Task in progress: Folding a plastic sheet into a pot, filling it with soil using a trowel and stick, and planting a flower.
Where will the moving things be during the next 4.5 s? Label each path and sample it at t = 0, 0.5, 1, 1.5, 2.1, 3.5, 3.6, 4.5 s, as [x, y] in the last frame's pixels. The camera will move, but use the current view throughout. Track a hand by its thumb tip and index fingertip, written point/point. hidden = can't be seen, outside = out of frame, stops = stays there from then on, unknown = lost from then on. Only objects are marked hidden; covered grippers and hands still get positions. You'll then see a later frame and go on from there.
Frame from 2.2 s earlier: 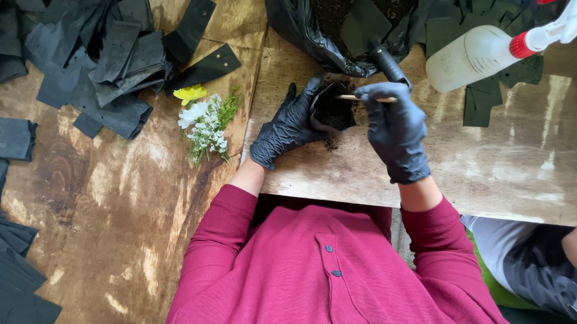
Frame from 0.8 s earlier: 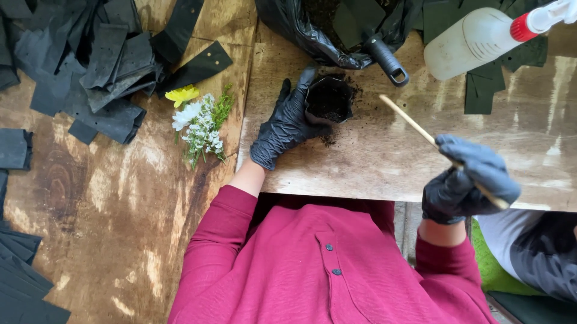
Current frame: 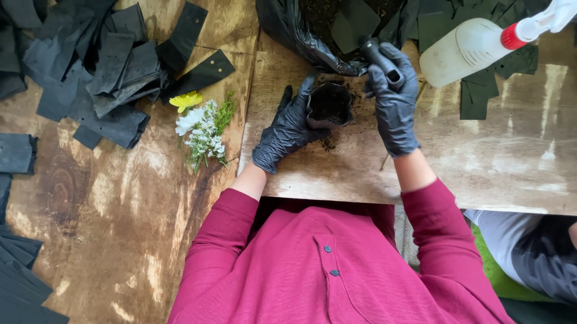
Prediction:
metal trowel with black handle: [368, 43] [380, 15] [375, 26] [399, 92] [385, 116] [384, 36] [386, 39] [383, 119]
right hand: [373, 67]/[381, 48] [389, 42]/[394, 24] [410, 41]/[405, 28] [448, 108]/[436, 96] [412, 122]/[403, 113] [422, 54]/[425, 45] [427, 58]/[428, 49] [407, 136]/[402, 134]

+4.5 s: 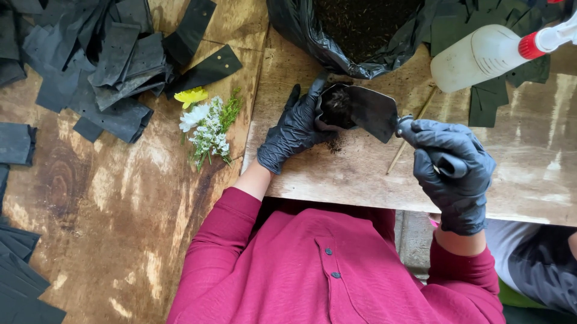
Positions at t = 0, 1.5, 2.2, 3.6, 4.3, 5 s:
metal trowel with black handle: [401, 127] [397, 25] [423, 88] [437, 40] [393, 46] [420, 119]
right hand: [422, 144]/[418, 142] [423, 37]/[421, 30] [472, 105]/[470, 97] [450, 63]/[442, 50] [435, 57]/[434, 52] [469, 134]/[467, 130]

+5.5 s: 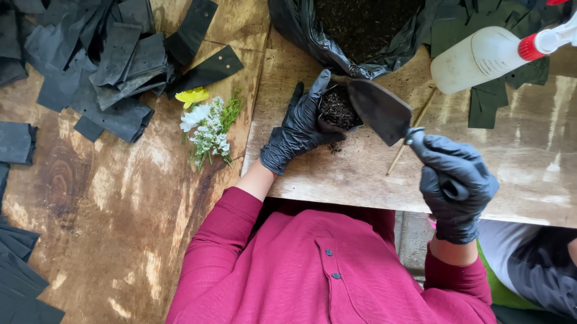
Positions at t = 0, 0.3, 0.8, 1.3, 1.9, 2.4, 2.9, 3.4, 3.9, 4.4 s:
metal trowel with black handle: [410, 134] [437, 93] [393, 61] [395, 54] [412, 130] [438, 121] [414, 23] [420, 64] [410, 141] [418, 36]
left hand: [345, 138]/[325, 74] [348, 128]/[325, 74] [347, 129]/[326, 74] [344, 131]/[325, 76] [342, 130]/[322, 76] [345, 134]/[325, 76] [346, 131]/[326, 75] [347, 141]/[324, 76] [315, 90]/[315, 67] [329, 99]/[332, 95]
right hand: [431, 154]/[426, 154] [481, 114]/[482, 112] [434, 59]/[428, 59] [433, 71]/[433, 65] [438, 153]/[434, 149] [460, 154]/[463, 146] [417, 37]/[412, 33] [465, 80]/[462, 76] [429, 153]/[424, 161] [431, 42]/[431, 36]

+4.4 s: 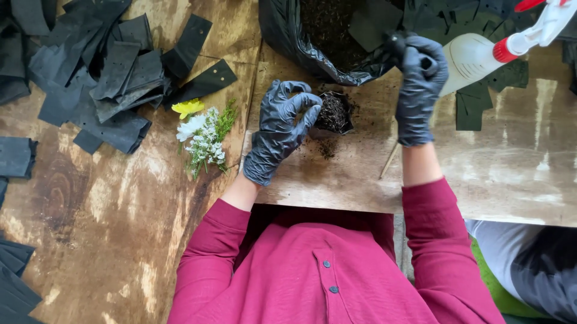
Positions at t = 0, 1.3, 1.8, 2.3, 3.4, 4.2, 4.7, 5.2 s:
thin wooden stick: [390, 158] hidden [360, 105] [382, 106] [374, 102] [388, 101] [369, 105] [373, 105]
left hand: [316, 104]/[319, 101] [325, 121]/[321, 115] [319, 121]/[320, 121] [339, 129]/[330, 114] [311, 91]/[311, 92] [329, 137]/[315, 79] [339, 141]/[327, 89] [340, 134]/[324, 85]
right hand: [409, 49]/[409, 44] [416, 157]/[405, 147] [369, 86]/[368, 85] [395, 85]/[397, 83] [392, 95]/[392, 96] [399, 82]/[396, 90] [377, 89]/[373, 94] [388, 96]/[382, 99]

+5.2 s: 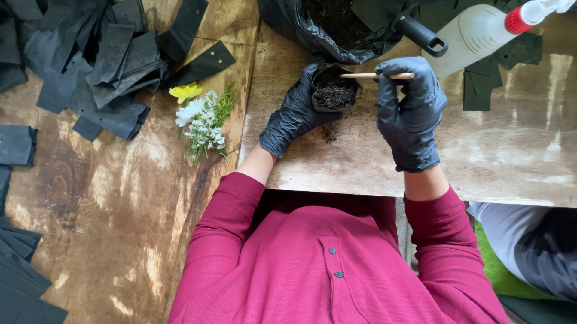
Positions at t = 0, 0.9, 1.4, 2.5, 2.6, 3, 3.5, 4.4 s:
thin wooden stick: [376, 76] [396, 122] [378, 115] [365, 58] [367, 59] [371, 66] [363, 86] [355, 106]
left hand: [342, 115]/[325, 63] [344, 118]/[313, 49] [346, 119]/[328, 58] [341, 116]/[324, 61] [342, 114]/[325, 61] [342, 115]/[324, 62] [345, 111]/[332, 50] [338, 117]/[329, 58]
right hand: [392, 68]/[386, 72] [411, 121]/[419, 131] [393, 121]/[399, 130] [377, 49]/[370, 50] [380, 50]/[374, 52] [383, 51]/[386, 53] [386, 84]/[389, 89] [378, 111]/[388, 116]

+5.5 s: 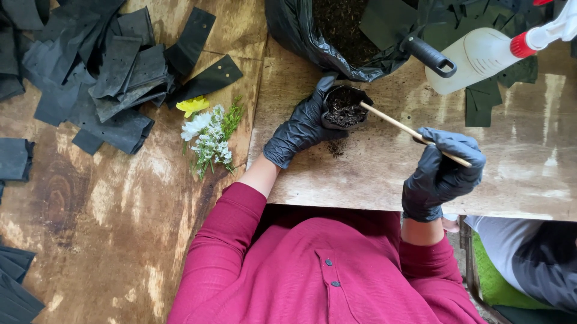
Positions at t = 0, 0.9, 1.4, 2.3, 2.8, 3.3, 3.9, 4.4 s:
thin wooden stick: [415, 134] [397, 125] stops
metal trowel with black handle: [408, 41] [408, 41] [408, 40] [429, 122] [414, 132] [444, 79] [398, 63] [396, 65]
right hand: [439, 139]/[443, 149] [407, 160]/[387, 149] [440, 57]/[440, 47] [496, 138]/[481, 131] [452, 165]/[459, 156] [478, 119]/[483, 105] [448, 79]/[437, 69] [442, 78]/[435, 74]

